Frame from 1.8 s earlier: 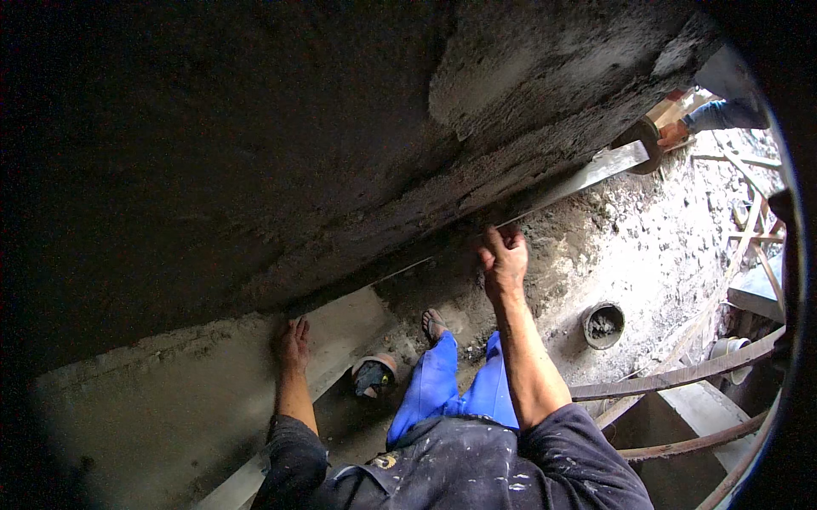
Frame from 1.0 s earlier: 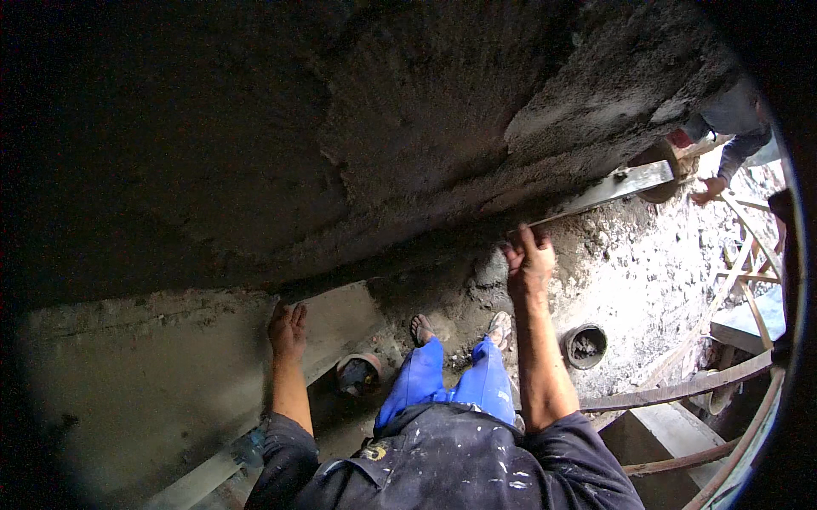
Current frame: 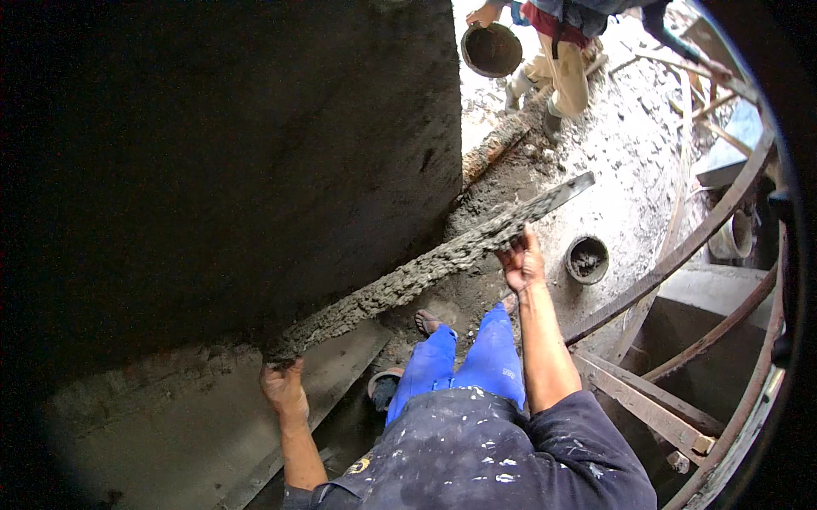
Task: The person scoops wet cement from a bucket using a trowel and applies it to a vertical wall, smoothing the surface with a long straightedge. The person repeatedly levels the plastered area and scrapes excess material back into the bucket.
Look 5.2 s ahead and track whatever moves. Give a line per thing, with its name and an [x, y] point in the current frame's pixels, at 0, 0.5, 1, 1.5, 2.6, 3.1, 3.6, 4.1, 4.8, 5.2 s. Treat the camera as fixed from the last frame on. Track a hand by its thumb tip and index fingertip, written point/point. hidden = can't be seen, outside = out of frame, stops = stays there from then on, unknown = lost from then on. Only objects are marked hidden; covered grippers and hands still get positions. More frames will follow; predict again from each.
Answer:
long metal straightedge: [434, 264] [458, 247] [454, 260] [460, 257] [539, 273] [535, 270] [541, 259] [529, 264] [415, 290] [411, 215]
black cement bucket: [587, 260] [587, 260] [587, 260] [541, 255] [518, 252] stops
trowel with wooden handle: hidden hidden hidden hidden hidden [601, 279] [513, 270] [533, 262] [526, 273] [526, 273]
left hand: [299, 359]/[287, 347] [361, 316]/[354, 304] [388, 298]/[377, 291] [410, 307]/[393, 299] [475, 269]/[486, 255] [514, 281]/[517, 273] [514, 279]/[520, 274] [494, 307]/[499, 300] [311, 410]/[299, 400] [306, 345]/[297, 336]
right hand: [527, 224]/[515, 224] [516, 242]/[506, 247] [562, 275]/[574, 280] [558, 251]/[559, 267] unknown

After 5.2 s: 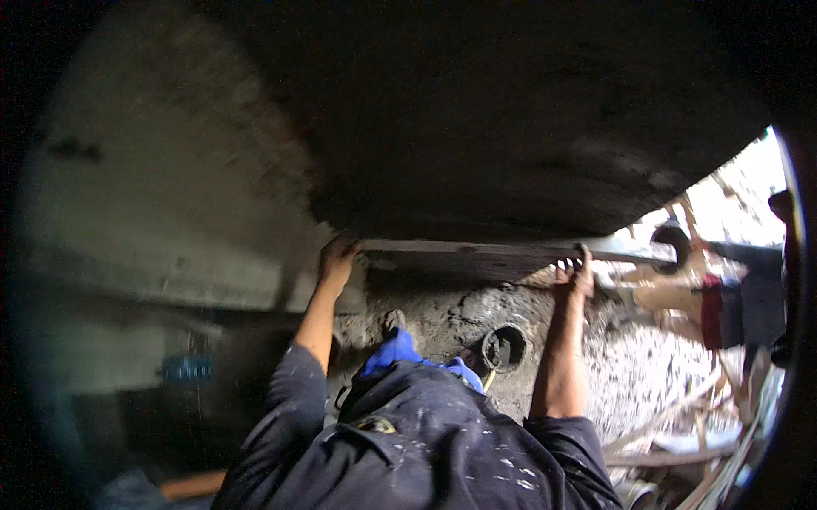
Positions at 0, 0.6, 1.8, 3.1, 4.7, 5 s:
long metal straightedge: [504, 251] [505, 248] [468, 231] [482, 214] [544, 150] [577, 105]
left hand: [358, 242]/[356, 231] [336, 236]/[336, 231] [302, 218]/[305, 218] [279, 205]/[283, 207] [271, 161]/[279, 165] [289, 109]/[299, 112]
right hand: [585, 248]/[578, 245] [565, 258]/[566, 256] [578, 248]/[581, 246] [579, 231]/[578, 240] [702, 185]/[698, 184] [763, 182]/[758, 175]

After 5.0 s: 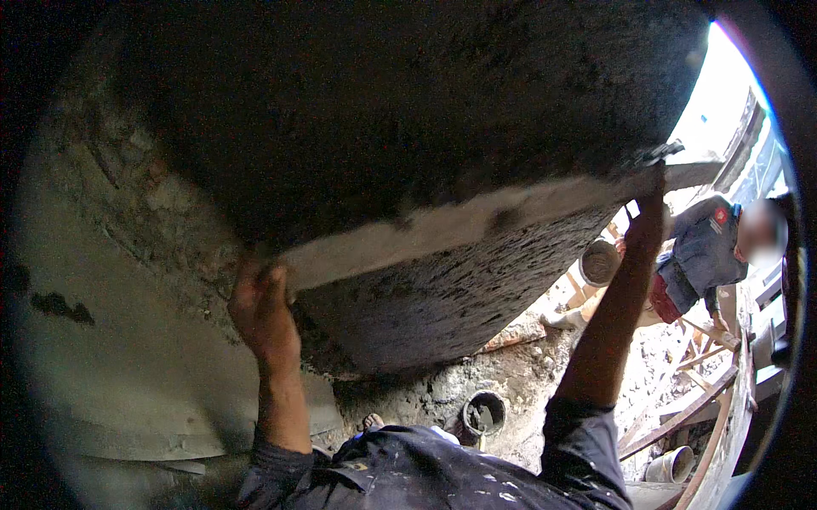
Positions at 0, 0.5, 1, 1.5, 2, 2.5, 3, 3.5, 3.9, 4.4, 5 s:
long metal straightedge: [492, 214] [434, 218] hidden outside hidden outside [472, 289] [451, 355] [443, 379] [441, 380] [461, 371]
trowel with wooden handle: [484, 427] [484, 427] [484, 427] [484, 427] [484, 427] [484, 427] [484, 427] [484, 427] [484, 427] [473, 421] [469, 415]
left hand: [273, 265]/[274, 263] [225, 271]/[230, 270] unknown
right hand: [654, 181]/[650, 175] [616, 182]/[626, 175] unknown

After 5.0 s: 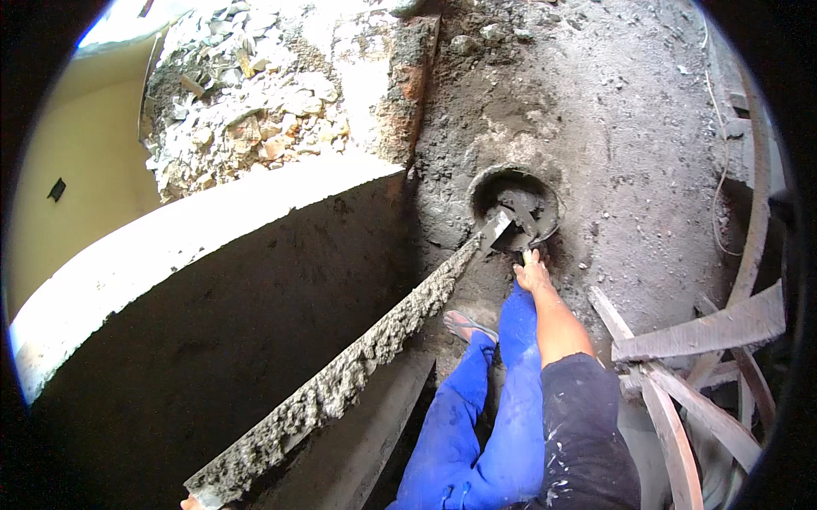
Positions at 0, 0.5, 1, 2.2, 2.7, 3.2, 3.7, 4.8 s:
long metal straightedge: [364, 357] [381, 406] [399, 403] outside [304, 385] [250, 340] hidden hidden
trowel with wooden handle: [525, 223] [330, 488] [527, 230] [542, 234] stops
left hand: [226, 506]/[225, 498] outside outside outside [317, 487]/[315, 481] [302, 454]/[303, 446] outside outside
right hand: [517, 269]/[533, 251] outside [527, 271]/[528, 265] [444, 403]/[464, 386] [311, 321]/[326, 309] [208, 361]/[217, 315] unknown

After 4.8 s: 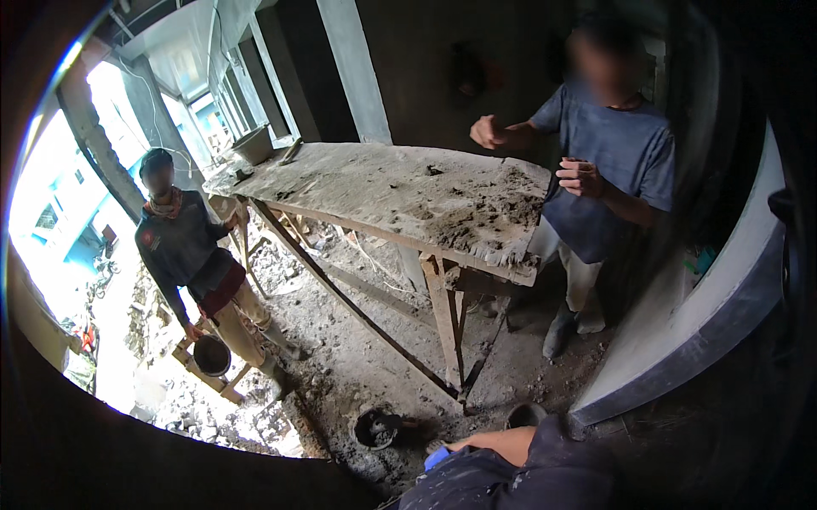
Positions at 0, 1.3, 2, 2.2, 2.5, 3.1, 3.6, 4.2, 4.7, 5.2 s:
long metal straightedge: hidden outside outside [368, 497] [364, 491] [338, 495] [345, 488] [359, 490] [310, 503] outside
right hand: [440, 447]/[449, 451] [367, 460]/[393, 464] [351, 479]/[358, 479] [348, 471]/[350, 470] [345, 473]/[346, 470] [325, 485]/[326, 483] [333, 485]/[336, 485] [344, 483]/[345, 482] [291, 493]/[291, 484] [122, 452]/[129, 447]

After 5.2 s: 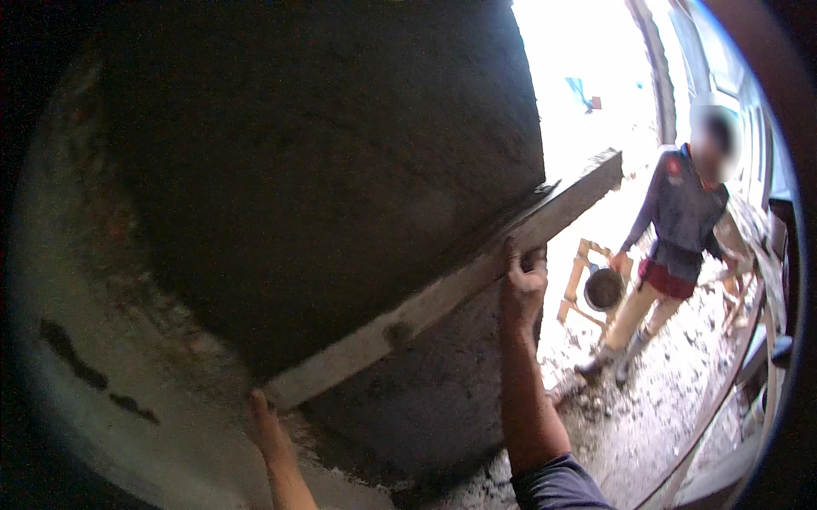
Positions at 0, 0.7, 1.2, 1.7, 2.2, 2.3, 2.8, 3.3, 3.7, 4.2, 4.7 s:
long metal straightedge: [447, 291] outside outside [391, 311] [488, 440] [501, 458] [488, 483] [456, 497] [462, 492] [492, 471] [510, 468]
trowel with wooden handle: [553, 495] [553, 495] [553, 495] [553, 495] [553, 495] [553, 495] [553, 495] outside outside [543, 495] [532, 474]
left hand: [253, 392]/[254, 388] [100, 59]/[97, 82] unknown
right hand: [515, 247]/[520, 251] outside outside [506, 398]/[530, 365] outside outside outside outside outside outside outside/[528, 508]

